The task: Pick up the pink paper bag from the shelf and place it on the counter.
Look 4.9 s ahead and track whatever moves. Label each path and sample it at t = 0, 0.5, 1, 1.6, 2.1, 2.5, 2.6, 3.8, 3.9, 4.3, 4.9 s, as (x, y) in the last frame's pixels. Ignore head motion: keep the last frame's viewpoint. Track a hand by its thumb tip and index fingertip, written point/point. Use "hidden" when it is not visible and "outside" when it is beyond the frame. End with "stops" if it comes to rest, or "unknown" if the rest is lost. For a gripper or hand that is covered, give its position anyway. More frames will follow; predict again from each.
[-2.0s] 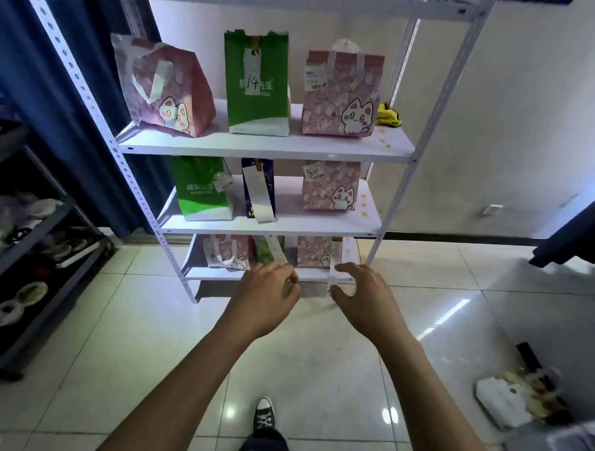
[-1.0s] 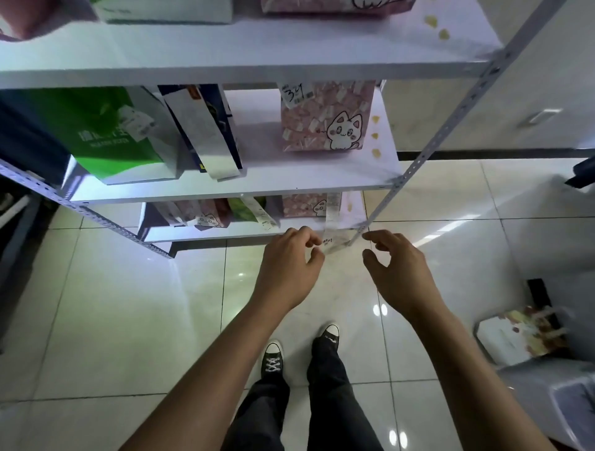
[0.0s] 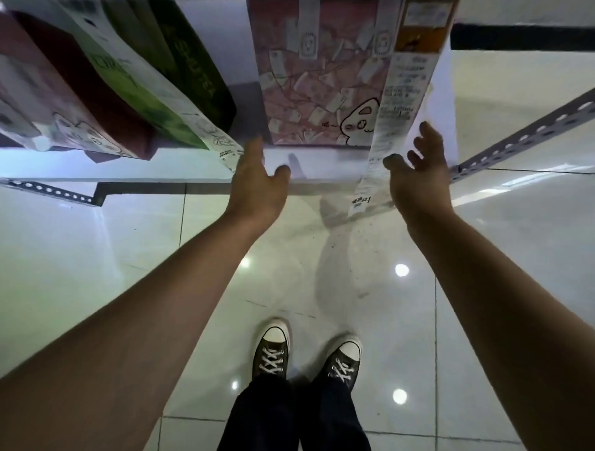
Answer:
pink cat-print bag with long receipt: (339, 74) (340, 75) (350, 148) hidden hidden hidden hidden hidden hidden hidden hidden
left hand: (281, 165)/(261, 138) (282, 133)/(271, 111) (278, 194)/(274, 164) (345, 376)/(337, 298) unknown
right hand: (390, 158)/(422, 124) (398, 131)/(412, 97) (416, 212)/(426, 174) outside unknown

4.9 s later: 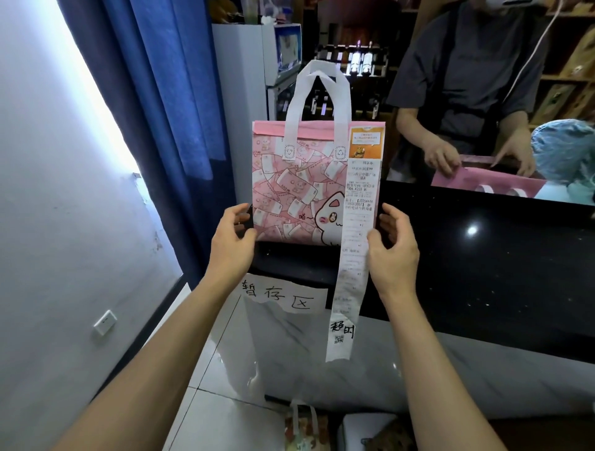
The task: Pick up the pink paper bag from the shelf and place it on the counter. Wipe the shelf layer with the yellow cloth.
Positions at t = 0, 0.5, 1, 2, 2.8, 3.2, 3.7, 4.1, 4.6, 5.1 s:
left hand: (254, 230)/(252, 208) (258, 294)/(264, 283) (111, 338)/(105, 317) outside unknown
right hand: (369, 229)/(381, 207) (330, 292)/(328, 278) (156, 324)/(153, 296) outside unknown

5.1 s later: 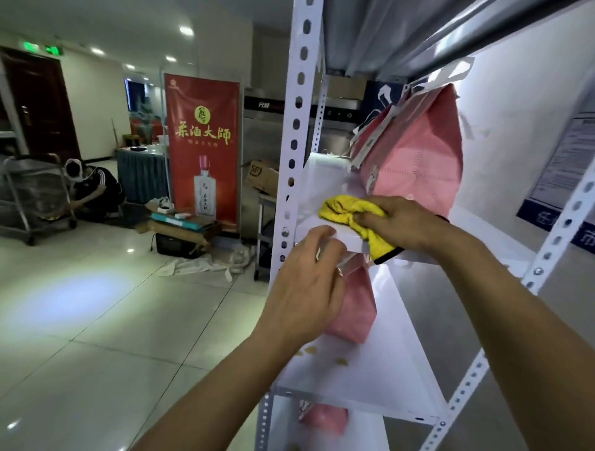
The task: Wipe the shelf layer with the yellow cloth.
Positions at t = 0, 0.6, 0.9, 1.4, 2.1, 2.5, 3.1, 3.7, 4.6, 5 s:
yellow cloth with black trim: (358, 219) (329, 212) (350, 222) (412, 241) (466, 243) (467, 247) (360, 238) (439, 251) (393, 359) (333, 365)
left hand: (333, 271)/(338, 254) (321, 254)/(326, 251) (328, 250)/(330, 243) (333, 257)/(340, 234) (339, 260)/(341, 234) (339, 264)/(342, 235) (327, 264)/(331, 245) (324, 279)/(329, 259) (317, 388)/(325, 369) (299, 432)/(305, 395)
right hand: (355, 216)/(349, 206) (323, 209)/(318, 208) (349, 212)/(349, 217) (413, 221)/(411, 228) (466, 218)/(478, 227) (470, 221)/(468, 228) (358, 215)/(349, 215) (455, 238)/(455, 233) (408, 357)/(396, 334) (338, 362)/(330, 341)

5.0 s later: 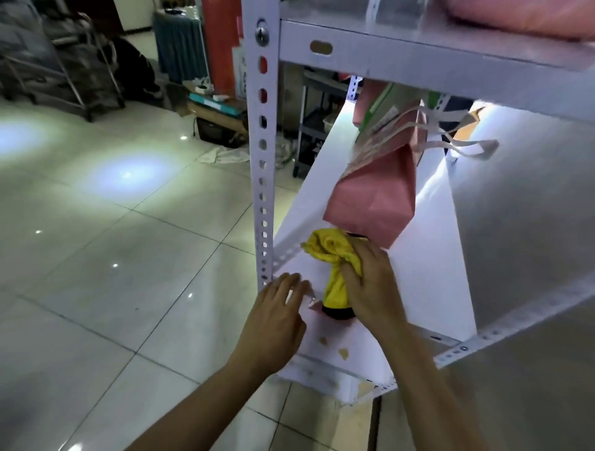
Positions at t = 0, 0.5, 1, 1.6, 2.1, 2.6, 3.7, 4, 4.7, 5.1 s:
yellow cloth with black trim: (337, 264) (312, 263) (333, 279) (407, 298) (418, 306) (416, 303) (436, 240) (439, 212) (430, 258) (411, 300)
left hand: (289, 321)/(302, 288) (272, 324)/(289, 292) (274, 322)/(289, 300) (280, 317)/(288, 295) (291, 323)/(302, 288) (294, 321)/(304, 287) (329, 301)/(339, 286) (326, 309)/(338, 288) (313, 330)/(331, 288) (312, 330)/(330, 289)
right hand: (346, 262)/(340, 237) (302, 263)/(299, 240) (323, 280)/(327, 255) (396, 292)/(411, 279) (402, 289)/(427, 274) (399, 292)/(418, 273) (431, 230)/(445, 220) (437, 204)/(448, 199) (426, 257)/(429, 243) (402, 297)/(410, 283)

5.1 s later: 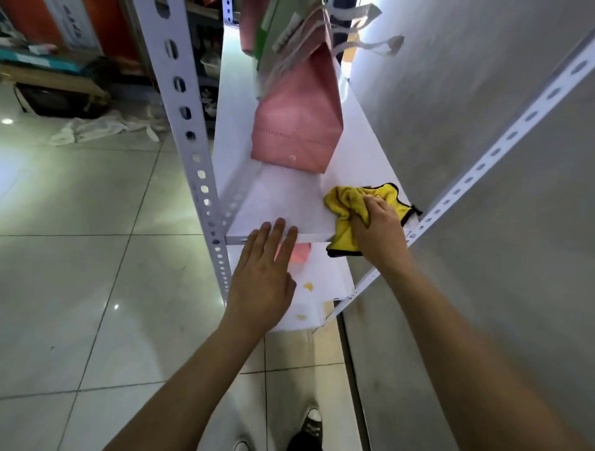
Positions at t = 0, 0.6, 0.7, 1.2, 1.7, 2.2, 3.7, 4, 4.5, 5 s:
yellow cloth with black trim: (363, 214) (361, 275) (353, 297) (288, 299) (276, 297) (276, 292) (330, 257) (326, 290) (268, 291) (271, 295)
left hand: (285, 276)/(290, 229) (278, 330)/(276, 291) (278, 345)/(275, 307) (265, 366)/(259, 337) (247, 365)/(242, 340) (261, 352)/(259, 328) (275, 327)/(265, 298) (275, 327)/(266, 297) (255, 348)/(247, 321) (255, 349)/(250, 320)
right hand: (354, 214)/(357, 199) (364, 288)/(367, 267) (358, 303)/(361, 284) (285, 300)/(285, 284) (270, 302)/(270, 287) (278, 298)/(277, 282) (333, 258)/(332, 250) (318, 296)/(319, 279) (264, 302)/(261, 285) (273, 304)/(270, 288)

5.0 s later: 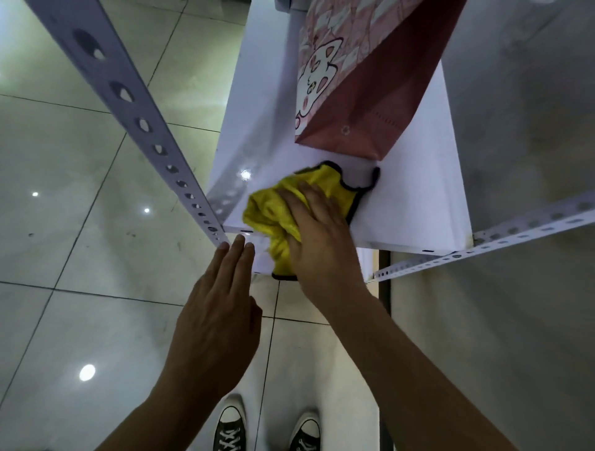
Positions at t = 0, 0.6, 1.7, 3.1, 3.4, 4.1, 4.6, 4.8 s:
yellow cloth with black trim: (297, 212) (419, 214) (339, 274) (256, 228) (276, 224) (294, 240) (354, 252) (310, 245)
left hand: (247, 310)/(245, 252) (262, 304)/(260, 249) (269, 338)/(273, 304) (257, 292)/(256, 266) (253, 296)/(258, 274) (256, 295)/(261, 272) (268, 296)/(269, 273) (266, 293)/(269, 273)
right hand: (297, 229)/(298, 197) (414, 217)/(415, 194) (347, 279)/(347, 261) (238, 231)/(235, 218) (266, 220)/(269, 211) (275, 239)/(286, 224) (339, 245)/(352, 236) (290, 244)/(300, 231)

